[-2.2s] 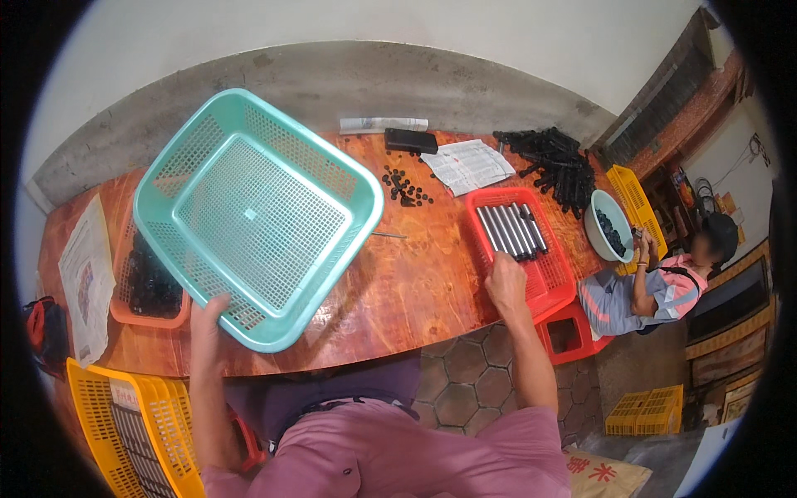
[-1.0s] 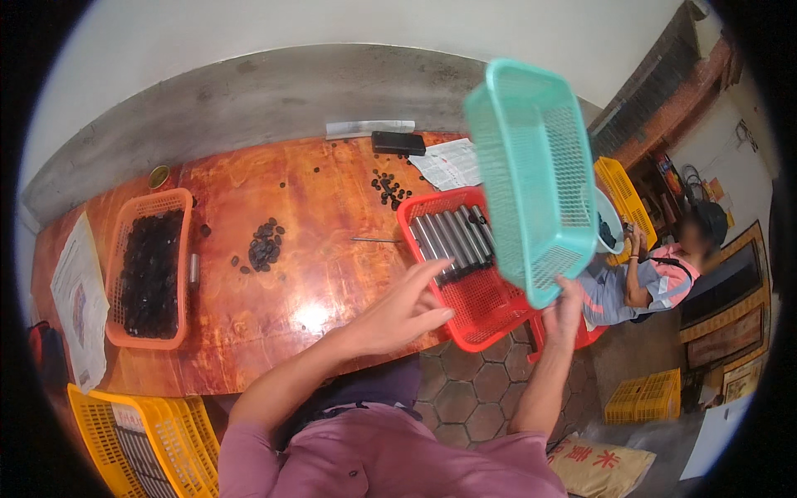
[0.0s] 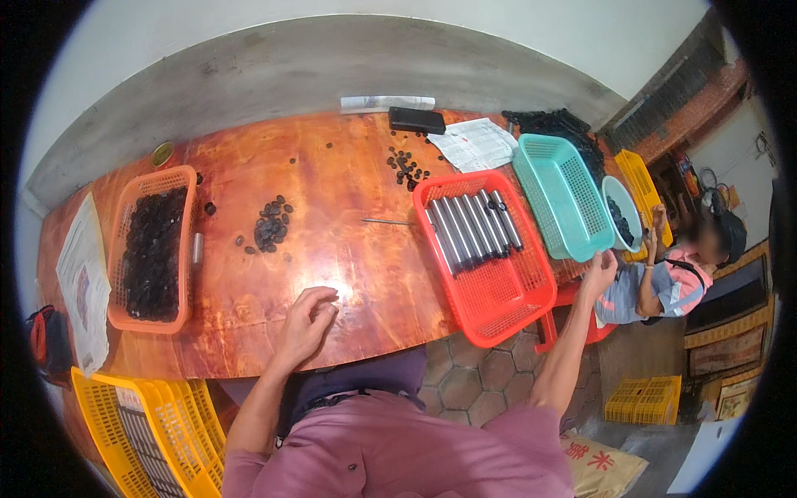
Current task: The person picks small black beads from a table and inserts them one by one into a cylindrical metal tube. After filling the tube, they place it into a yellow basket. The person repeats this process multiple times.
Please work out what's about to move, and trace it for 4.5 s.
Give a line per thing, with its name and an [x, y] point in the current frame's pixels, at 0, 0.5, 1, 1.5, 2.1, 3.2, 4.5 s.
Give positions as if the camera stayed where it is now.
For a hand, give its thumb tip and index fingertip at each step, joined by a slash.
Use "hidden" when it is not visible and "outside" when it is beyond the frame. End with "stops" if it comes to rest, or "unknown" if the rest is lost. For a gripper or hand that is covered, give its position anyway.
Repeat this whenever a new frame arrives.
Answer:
red rectangular plastic basket: [486, 256] [486, 241] [506, 216] stops
gray metal tube: [507, 220] [507, 220] [507, 220] [522, 188] [517, 188] [515, 184] [242, 317]
left hand: [331, 309]/[334, 294] [330, 312]/[334, 300] [330, 311]/[335, 303] [331, 309]/[337, 305] [334, 307]/[339, 301] [341, 306]/[345, 299] [294, 306]/[290, 278]
right hand: [592, 251]/[596, 248] [463, 294]/[465, 261] [487, 249]/[495, 226] [524, 200]/[527, 193] [529, 195]/[534, 192] [534, 189]/[542, 186] [307, 219]/[304, 213]

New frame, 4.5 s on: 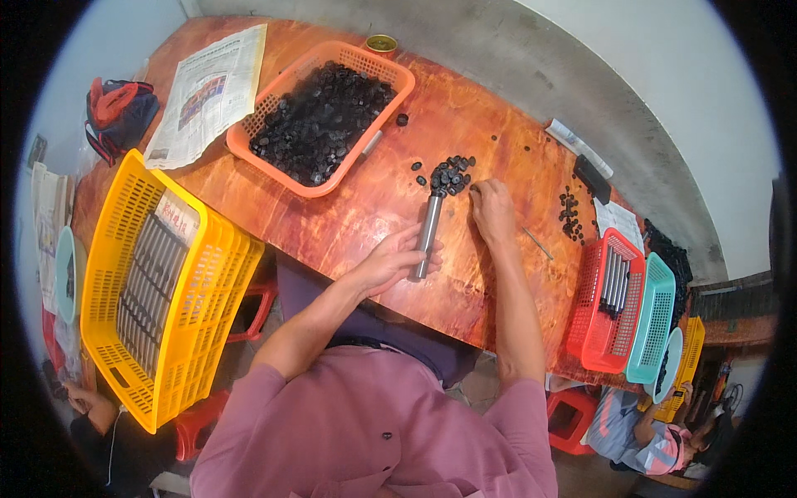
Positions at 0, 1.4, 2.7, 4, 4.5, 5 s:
gray metal tube: [427, 235] [436, 249] [429, 247] [424, 255] [432, 286] [450, 281]
small black oval bead: [472, 189] [467, 213] [473, 233] [428, 241] hidden hidden
left hand: [426, 252]/[432, 227] [423, 239]/[434, 231] [418, 240]/[432, 233] [421, 241]/[434, 237] [428, 261]/[441, 283] [438, 262]/[442, 278]
right hand: [476, 191]/[476, 185] [469, 212]/[480, 196] [472, 239]/[477, 225] [432, 253]/[437, 238] [440, 255]/[436, 250] [454, 252]/[450, 240]

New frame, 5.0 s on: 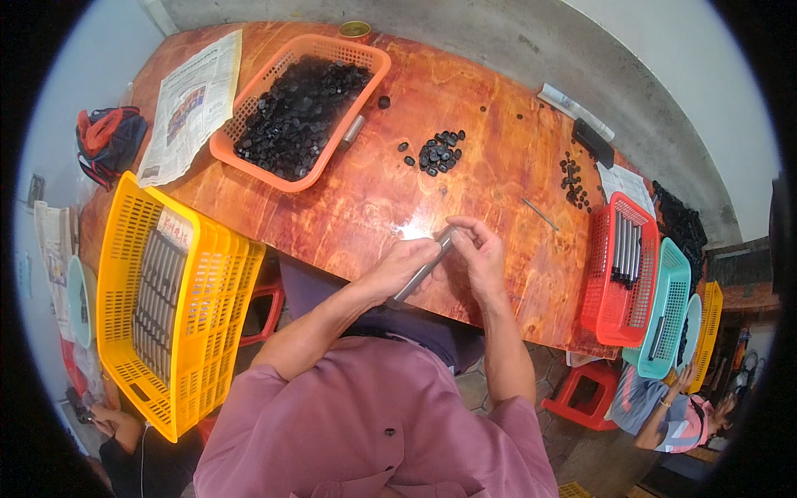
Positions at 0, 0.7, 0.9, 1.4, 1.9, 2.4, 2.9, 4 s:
gray metal tube: [423, 266] [415, 233] [415, 227] [416, 233] [417, 235] [419, 241] [419, 244] [432, 236]
left hand: [435, 244]/[441, 261] [429, 245]/[429, 225] [427, 241]/[431, 219] [428, 248]/[435, 225] [429, 249]/[435, 229] [426, 255]/[431, 232] [425, 258]/[430, 234] [443, 257]/[443, 230]
right hand: [451, 233]/[446, 221] [456, 227]/[450, 217] [454, 228]/[451, 217] [452, 244]/[454, 231] [451, 214]/[457, 211] [447, 201]/[452, 199] [446, 205]/[451, 204] [465, 190]/[459, 202]

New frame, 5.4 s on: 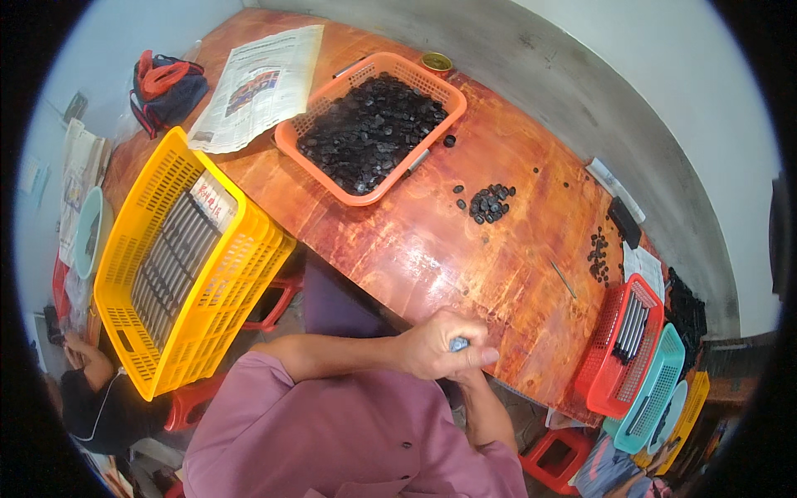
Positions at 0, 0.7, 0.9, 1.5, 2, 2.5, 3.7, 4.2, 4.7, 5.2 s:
gray metal tube: [458, 345] [452, 281] [418, 296] [183, 211] [226, 259] [221, 261] hidden hidden hidden hidden
left hand: [489, 354]/[459, 359] [433, 301]/[437, 275] [408, 308]/[408, 296] [186, 230]/[181, 222] [219, 271]/[213, 265] [216, 276]/[207, 269] [346, 277]/[345, 266] unknown
right hand: [420, 321]/[438, 292] [436, 304]/[443, 286] [419, 323]/[418, 309] [441, 265]/[437, 271] [438, 264]/[436, 270] [437, 267]/[435, 271] [390, 483]/[386, 479] [472, 295]/[477, 277] [548, 323]/[554, 313] [635, 351]/[637, 348]

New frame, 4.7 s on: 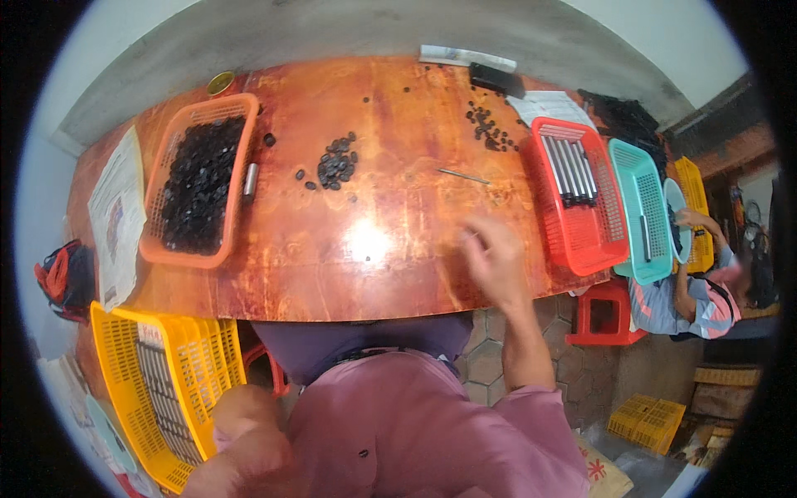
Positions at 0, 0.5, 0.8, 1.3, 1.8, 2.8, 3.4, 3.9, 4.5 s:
gray metal tube: [585, 172] [591, 174] [591, 175] [601, 151] [328, 257] stops
small black oval bead: hidden hidden hidden hidden hidden [356, 198] [378, 190] [379, 198] [385, 196]
right hand: [473, 231]/[471, 218] [600, 188]/[601, 185] [599, 187]/[600, 185] [598, 180]/[593, 169] [375, 248]/[372, 238] [358, 199]/[360, 195] [392, 185]/[390, 176] [383, 203]/[381, 198] [384, 202]/[386, 191]

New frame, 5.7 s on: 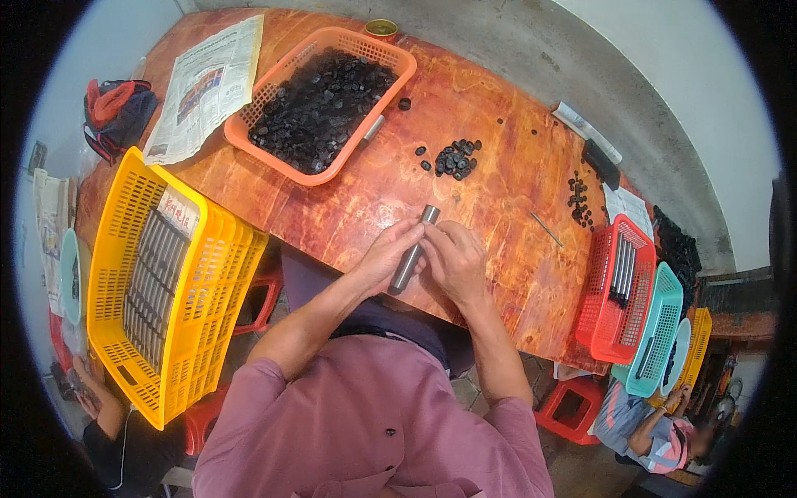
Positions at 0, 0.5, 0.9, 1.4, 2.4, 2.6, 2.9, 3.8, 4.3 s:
gray metal tube: [413, 250] [414, 287] [415, 283] [424, 261] [418, 244] [419, 246] [418, 245] [423, 257] [412, 248]
left hand: [419, 229]/[430, 220] [430, 253]/[443, 273] [432, 252]/[442, 272] [436, 265]/[440, 257] [429, 259]/[439, 240] [429, 259]/[439, 241] [429, 259]/[437, 242] [425, 269]/[435, 246] [428, 262]/[433, 242]
right hand: [428, 240]/[433, 224] [440, 240]/[433, 240] [441, 240]/[436, 233] [461, 242]/[459, 224] [455, 259]/[458, 247] [455, 260]/[458, 248] [454, 223]/[464, 214] [451, 213]/[461, 195] [457, 208]/[468, 195]

